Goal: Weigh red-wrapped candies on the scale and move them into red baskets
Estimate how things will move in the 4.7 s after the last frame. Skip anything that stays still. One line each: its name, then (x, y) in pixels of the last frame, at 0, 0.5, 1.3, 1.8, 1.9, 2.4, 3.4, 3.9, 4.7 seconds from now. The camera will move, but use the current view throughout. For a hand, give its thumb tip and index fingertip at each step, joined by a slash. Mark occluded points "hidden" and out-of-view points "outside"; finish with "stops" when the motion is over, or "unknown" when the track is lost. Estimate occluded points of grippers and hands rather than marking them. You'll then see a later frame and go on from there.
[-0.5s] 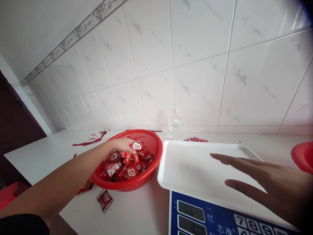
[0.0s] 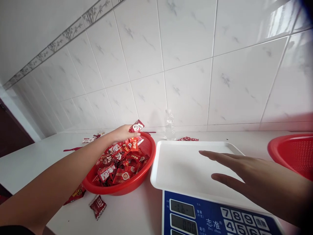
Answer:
handful of red-wrapped candies: (134, 136) (188, 155) (200, 167) (198, 166) (197, 165) (197, 164) (195, 162) (196, 161) (194, 160)
left hand: (143, 136)/(141, 135) (192, 157)/(192, 151) (195, 174)/(197, 157) (196, 177)/(192, 157) (197, 178)/(193, 157) (199, 183)/(194, 156) (196, 179)/(193, 159) (196, 179)/(202, 164) (194, 171)/(193, 161)
right hand: (212, 172)/(200, 152) (216, 166)/(203, 149) (213, 176)/(200, 172) (214, 174)/(197, 166) (213, 176)/(193, 162) (210, 181)/(189, 156) (208, 169)/(198, 165) (211, 167)/(208, 173) (213, 164)/(201, 164)

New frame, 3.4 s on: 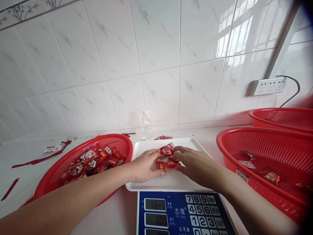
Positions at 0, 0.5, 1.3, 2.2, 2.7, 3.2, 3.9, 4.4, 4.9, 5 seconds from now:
small red-wrapped candy: hidden hidden hidden hidden hidden hidden hidden (117, 156) (134, 144) (146, 147)
left hand: (167, 174)/(165, 156) (167, 174)/(171, 160) (165, 167)/(165, 159) (168, 169)/(171, 146) (131, 139)/(130, 134) (112, 171)/(114, 167) unknown
right hand: (176, 164)/(169, 161) (178, 162)/(176, 167) (179, 159)/(171, 160) (183, 166)/(167, 153) (181, 158)/(171, 147) (178, 158)/(170, 149) (181, 161)/(172, 149) (178, 158)/(171, 149) (182, 157)/(173, 146) (182, 157)/(173, 147)

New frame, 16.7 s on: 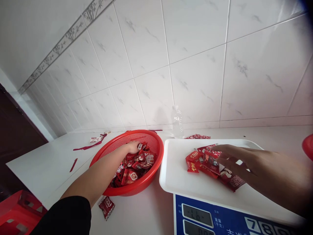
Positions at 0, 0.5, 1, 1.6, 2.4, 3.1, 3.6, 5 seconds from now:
red candy with white label: (139, 145) (140, 145) (156, 131) (195, 145) (200, 155) (157, 143) (148, 160) (178, 122)
right hand: (221, 156)/(213, 153) (227, 152)/(218, 148) (230, 174)/(208, 160) (237, 170)/(218, 161) (224, 152)/(212, 143) (223, 158)/(219, 153) (225, 159)/(221, 159) (235, 154)/(221, 141)

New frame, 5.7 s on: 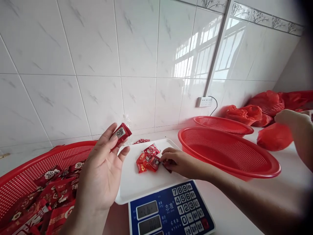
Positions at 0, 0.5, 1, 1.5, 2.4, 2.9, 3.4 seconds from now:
handful of red-wrapped candies: (148, 159) (148, 159) (148, 159) (139, 162) hidden hidden hidden
dark maroon candy packet: (168, 165) (200, 148) hidden hidden hidden hidden hidden
red candy with white label: (120, 134) (121, 135) (120, 135) (123, 136) (133, 140) (143, 147) (148, 152)
left hand: (116, 135)/(116, 124) (116, 136)/(115, 123) (116, 135)/(116, 122) (119, 136)/(118, 123) (130, 139)/(129, 129) (143, 149)/(140, 135) (149, 153)/(145, 136)
right hand: (169, 165)/(160, 166) (200, 144)/(193, 148) (157, 163)/(152, 147) (133, 171)/(133, 162) (193, 139)/(200, 144) (178, 161)/(169, 158) (190, 146)/(179, 145)

